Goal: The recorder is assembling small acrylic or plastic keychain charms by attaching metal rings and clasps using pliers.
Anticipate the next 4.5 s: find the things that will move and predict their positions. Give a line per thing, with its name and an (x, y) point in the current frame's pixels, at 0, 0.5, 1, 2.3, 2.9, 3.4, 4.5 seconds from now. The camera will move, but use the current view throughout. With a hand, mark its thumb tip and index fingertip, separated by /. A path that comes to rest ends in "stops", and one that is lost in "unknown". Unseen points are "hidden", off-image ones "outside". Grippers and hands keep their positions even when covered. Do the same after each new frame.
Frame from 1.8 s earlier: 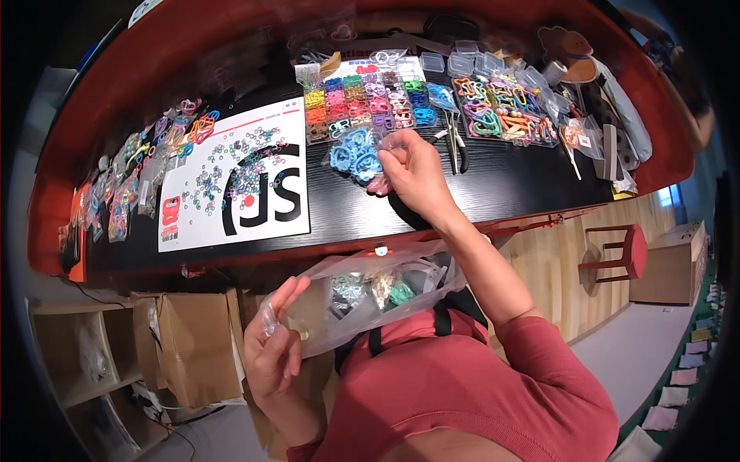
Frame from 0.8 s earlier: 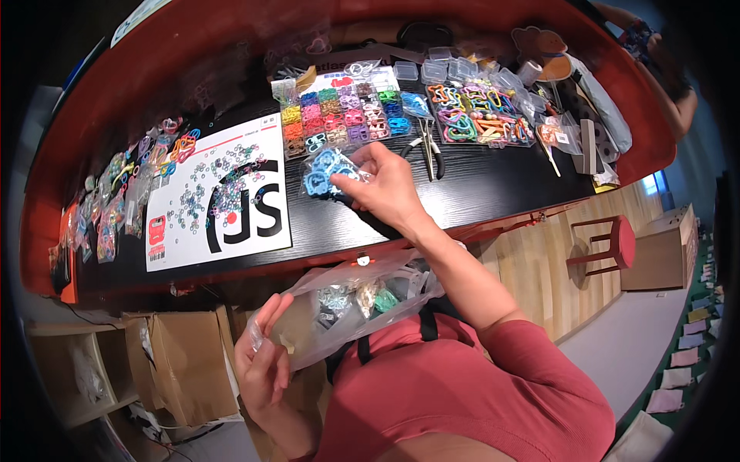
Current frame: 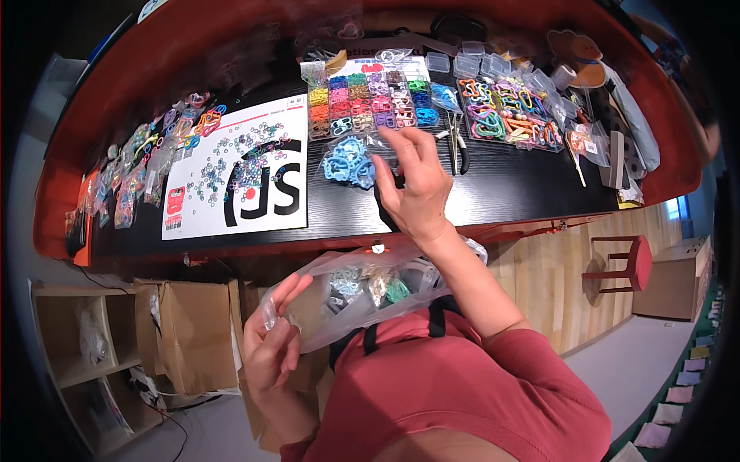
large translucent plastic bag of supplies: (368, 292) (354, 296) (352, 304) (331, 347) (282, 370) (221, 391) (148, 329)
left hand: (279, 315)/(291, 280) (291, 317)/(298, 279) (301, 328)/(306, 290) (343, 354)/(352, 302) (282, 388)/(277, 369) (218, 386)/(224, 377) (189, 311)/(167, 316)
right hand: (373, 168)/(385, 135) (354, 187)/(344, 151) (378, 184)/(372, 161) (388, 307)/(363, 284) (353, 315)/(338, 307) (389, 198)/(383, 191) (388, 196)/(380, 193)

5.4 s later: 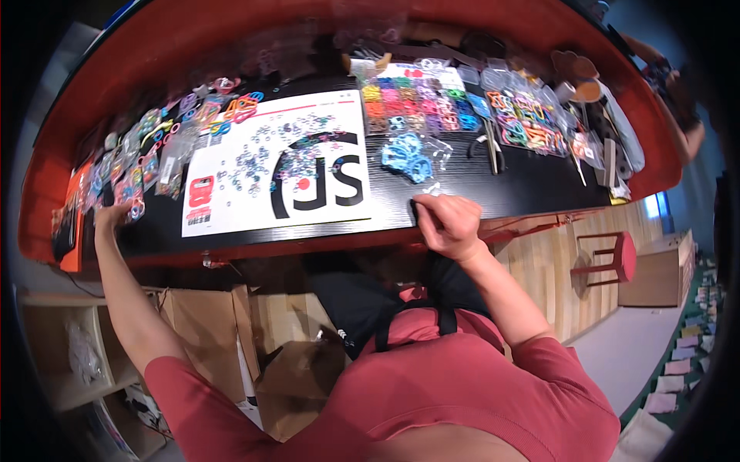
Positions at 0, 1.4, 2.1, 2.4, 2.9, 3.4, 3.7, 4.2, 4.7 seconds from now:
clear bag of multicolored plastic rings: (129, 192) (386, 145) (402, 150) (409, 164) (419, 171) (418, 175) (430, 184) (442, 194) (440, 194)
yellow plastic ring: hidden hidden hidden (358, 110) (335, 109) (415, 133) (446, 157) (459, 171) (474, 168)
teal beaded ring: hidden hidden hidden hidden (379, 150) (367, 147) (368, 152) (375, 173) (375, 184)
left hand: (129, 203)/(122, 203) (378, 148)/(365, 122) (405, 148)/(382, 122) (406, 156)/(394, 143) (420, 178)/(416, 166) (417, 174)/(411, 164) (424, 183)/(421, 175) (443, 202)/(435, 196) (440, 207)/(445, 203)
right hand: (423, 205)/(423, 201) (434, 178)/(446, 135) (440, 93)/(414, 89) (434, 107)/(411, 108) (345, 110)/(340, 106) (411, 133)/(410, 125) (443, 154)/(445, 141) (461, 170)/(460, 156) (473, 169)/(473, 155)

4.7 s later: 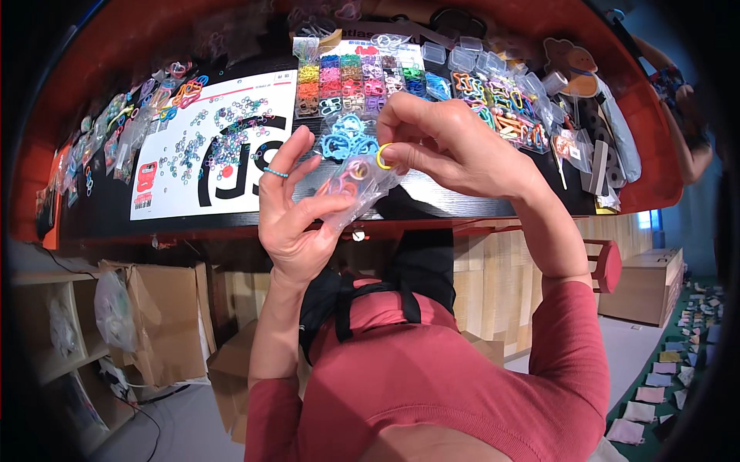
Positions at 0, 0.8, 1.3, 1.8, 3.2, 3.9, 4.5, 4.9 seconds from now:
clear bag of multicolored plastic rings: (356, 186) (350, 184) (360, 177) (348, 163) (358, 154) (213, 168) (83, 211) (91, 191)
yellow plastic ring: (384, 157) (370, 169) hidden hidden hidden hidden hidden hidden
teal beaded ring: (275, 173) (263, 159) (317, 135) hidden hidden hidden hidden hidden
left hand: (356, 201)/(353, 198) (347, 194)/(341, 184) (359, 179)/(356, 176) (357, 187)/(354, 180) (365, 173)/(353, 160) (182, 159)/(209, 139) (65, 221)/(75, 210) (73, 188)/(82, 185)
right hand: (390, 158)/(394, 141) (394, 156)/(384, 136) (334, 144)/(337, 133) (336, 78)/(342, 79) (146, 58)/(156, 55) (455, 134)/(442, 125) (445, 166)/(440, 158) (456, 169)/(452, 160)

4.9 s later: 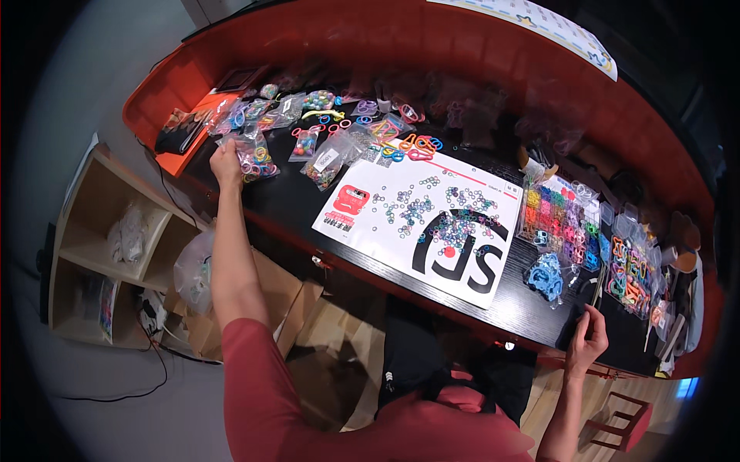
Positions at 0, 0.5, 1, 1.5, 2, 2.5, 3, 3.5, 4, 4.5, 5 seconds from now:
small clear bag of blue plastic clasps: (547, 277) (547, 277) (547, 277) (547, 277) (547, 277) (547, 277) (547, 277) (547, 277) (561, 273) (619, 248) (630, 217)
clear bag of multicolored plastic rings: (252, 156) (248, 147) (250, 139) (238, 146) stops
small clear packet of colorful charms: (257, 110) (257, 110) (257, 110) (258, 110) (262, 115) (276, 121) hidden hidden hidden hidden hidden
left hand: (231, 138)/(242, 144) (277, 158)/(245, 145) (260, 144)/(240, 128) (272, 113)/(256, 115) (247, 111)/(261, 110) (291, 123)/(282, 119) (266, 129)/(246, 111) (500, 241)/(492, 231) (552, 275)/(546, 236) (611, 237)/(603, 215) (612, 191)/(612, 193)
right hand: (586, 314)/(586, 306) (590, 316)/(589, 308) (592, 315)/(592, 308) (592, 318)/(592, 311) (594, 320)/(594, 312) (589, 316)/(589, 308) (583, 313)/(584, 306) (578, 316)/(581, 311) (570, 315)/(582, 303) (622, 236)/(619, 223) (634, 223)/(628, 220)

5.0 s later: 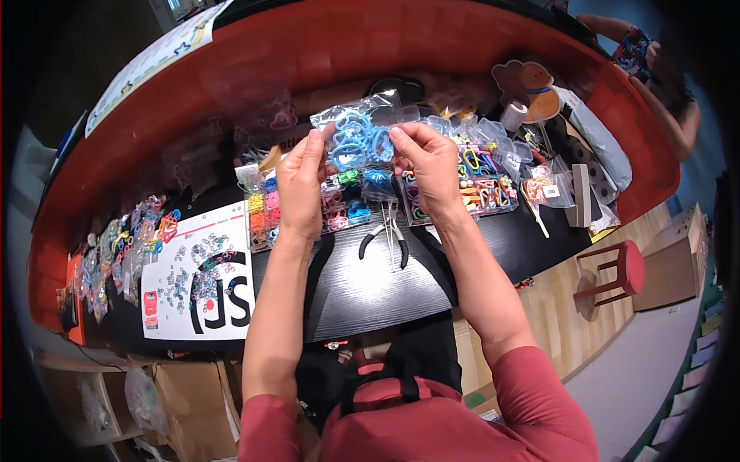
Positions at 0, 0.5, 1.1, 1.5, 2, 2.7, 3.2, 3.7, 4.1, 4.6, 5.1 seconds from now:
small clear bag of blue plastic clasps: (358, 135) (341, 146) (325, 142) (327, 145) (327, 152) (339, 146) (334, 139) (332, 140) (336, 154) (351, 155) (378, 169)
left hand: (318, 128)/(338, 123) (302, 141)/(312, 140) (333, 149)/(338, 144) (358, 164)/(339, 143) (361, 174)/(336, 148) (344, 159)/(339, 144) (346, 152)/(339, 141) (343, 153)/(332, 141) (358, 183)/(346, 155) (365, 191)/(333, 150) (384, 205)/(370, 161)
right hand: (392, 129)/(387, 131) (382, 139)/(374, 142) (383, 138)/(374, 138) (378, 145)/(374, 135) (372, 170)/(367, 161) (373, 150)/(381, 141) (366, 160)/(373, 156) (359, 163)/(365, 148) (372, 176)/(366, 173) (374, 173)/(371, 170) (409, 122)/(405, 123)

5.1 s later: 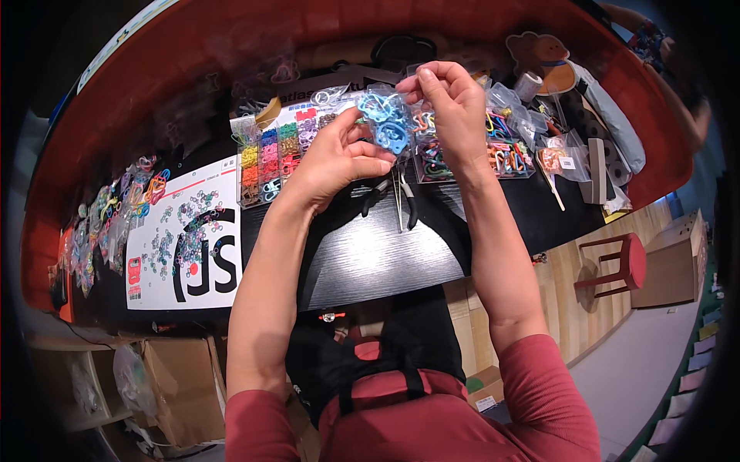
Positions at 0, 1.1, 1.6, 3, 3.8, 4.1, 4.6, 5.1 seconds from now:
small clear bag of blue plastic clasps: (385, 119) (375, 112) (334, 98) (361, 135) (360, 122) (361, 122) (354, 113) (342, 116)
left hand: (390, 159)/(375, 115) (368, 118)/(362, 108) (320, 92)/(323, 86) (346, 119)/(348, 109) (341, 102)/(357, 108) (340, 98)/(361, 107) (351, 105)/(345, 97) (338, 101)/(338, 100)
right hand: (420, 72)/(415, 74) (467, 69)/(457, 67) (467, 69)/(472, 54) (391, 110)/(381, 113) (383, 127)/(384, 117) (383, 124)/(387, 119) (378, 116)/(382, 110) (421, 73)/(421, 70)

